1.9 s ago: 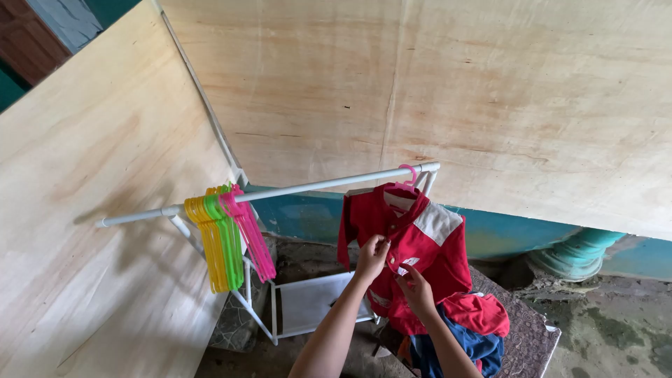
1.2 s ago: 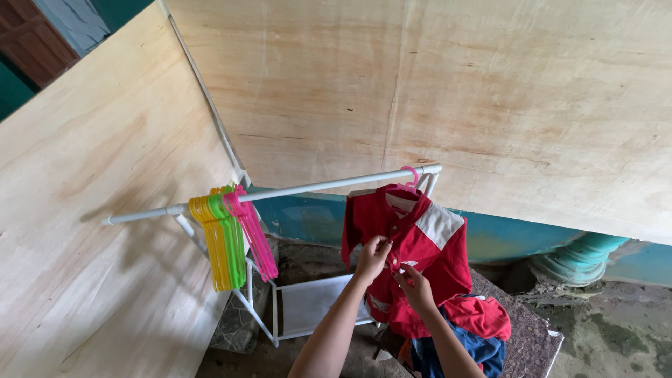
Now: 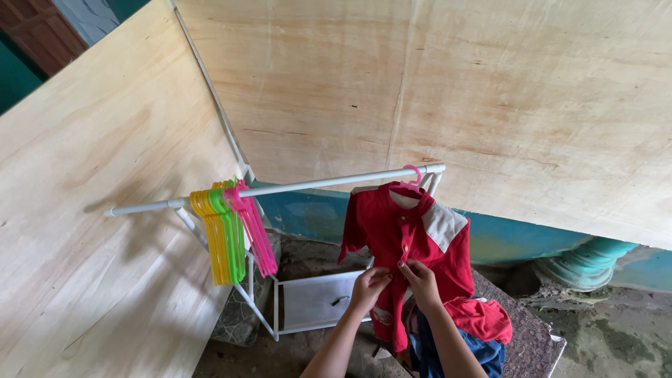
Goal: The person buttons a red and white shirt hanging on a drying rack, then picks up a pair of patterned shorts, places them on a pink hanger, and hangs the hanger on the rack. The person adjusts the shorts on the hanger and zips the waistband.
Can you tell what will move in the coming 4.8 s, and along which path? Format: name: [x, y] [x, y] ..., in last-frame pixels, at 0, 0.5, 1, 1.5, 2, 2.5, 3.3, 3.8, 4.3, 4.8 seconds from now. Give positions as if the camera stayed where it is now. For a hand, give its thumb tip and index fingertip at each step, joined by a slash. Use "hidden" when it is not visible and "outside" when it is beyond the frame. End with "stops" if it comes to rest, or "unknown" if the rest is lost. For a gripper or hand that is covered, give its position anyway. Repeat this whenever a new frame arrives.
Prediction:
left hand: [390, 280]/[390, 272] [388, 278]/[389, 275] [383, 273]/[385, 271] [375, 267]/[380, 264] [374, 267]/[378, 264] [373, 268]/[377, 264] [380, 276]/[383, 275] [382, 273]/[383, 266] [385, 276]/[383, 269] [382, 268]/[380, 262]
right hand: [402, 265]/[398, 264] [399, 265]/[394, 264] [396, 264]/[392, 263] [395, 269]/[392, 268] [392, 277]/[388, 273] [393, 271]/[389, 271] [393, 266]/[391, 266] [398, 266]/[392, 263] [397, 269]/[392, 263] [393, 279]/[391, 273]

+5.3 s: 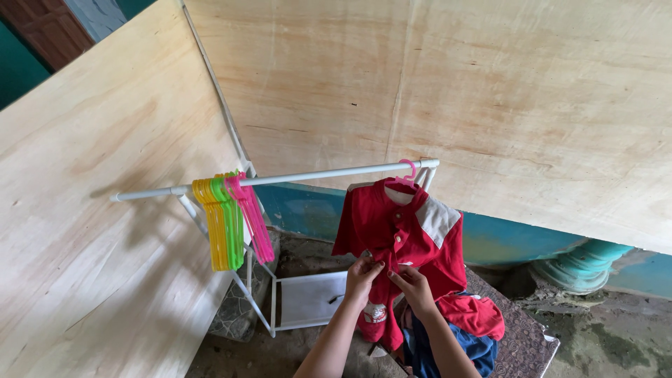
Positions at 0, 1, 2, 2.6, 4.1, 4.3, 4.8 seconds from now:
left hand: [381, 265]/[380, 261] [385, 273]/[386, 271] [374, 266]/[378, 265] [384, 278]/[376, 264] [384, 289]/[384, 287] [383, 288]/[383, 287] [369, 277]/[374, 279]
right hand: [392, 275]/[389, 269] [399, 275]/[394, 272] [398, 281]/[395, 276] [400, 277]/[395, 274] [402, 274]/[397, 273] [401, 274]/[396, 272] [407, 273]/[411, 260]

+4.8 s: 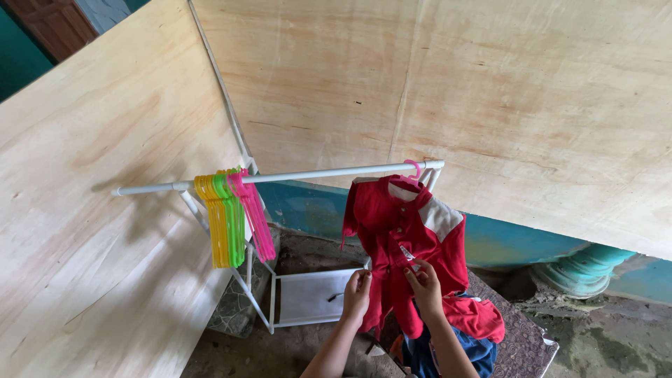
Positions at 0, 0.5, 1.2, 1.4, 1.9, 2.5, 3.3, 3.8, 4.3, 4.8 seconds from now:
left hand: [369, 275]/[374, 276] [364, 273]/[369, 272] [366, 275]/[370, 274] [370, 277]/[370, 273] [384, 284]/[384, 283] [381, 287]/[382, 285] [384, 284]/[383, 283] [376, 271]/[376, 271] [376, 280]/[377, 277] [380, 288]/[382, 284]
right hand: [407, 271]/[412, 259] [404, 275]/[398, 272] [394, 278]/[388, 277] [394, 278]/[388, 276] [391, 280]/[384, 281] [398, 280]/[392, 265] [396, 281]/[394, 258] [394, 295]/[390, 290] [400, 286]/[397, 285] [394, 285]/[391, 283]

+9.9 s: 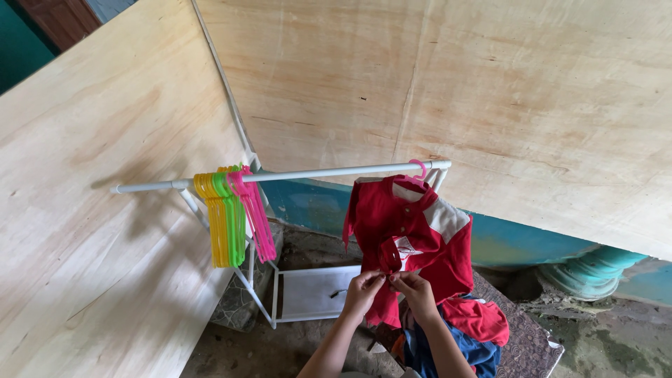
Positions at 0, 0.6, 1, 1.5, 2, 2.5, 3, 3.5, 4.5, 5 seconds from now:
left hand: [384, 280]/[386, 275] [387, 288]/[389, 284] [391, 293]/[393, 287] [379, 283]/[381, 277] [375, 269]/[378, 265] [378, 269]/[382, 265] [383, 273]/[385, 269] stops

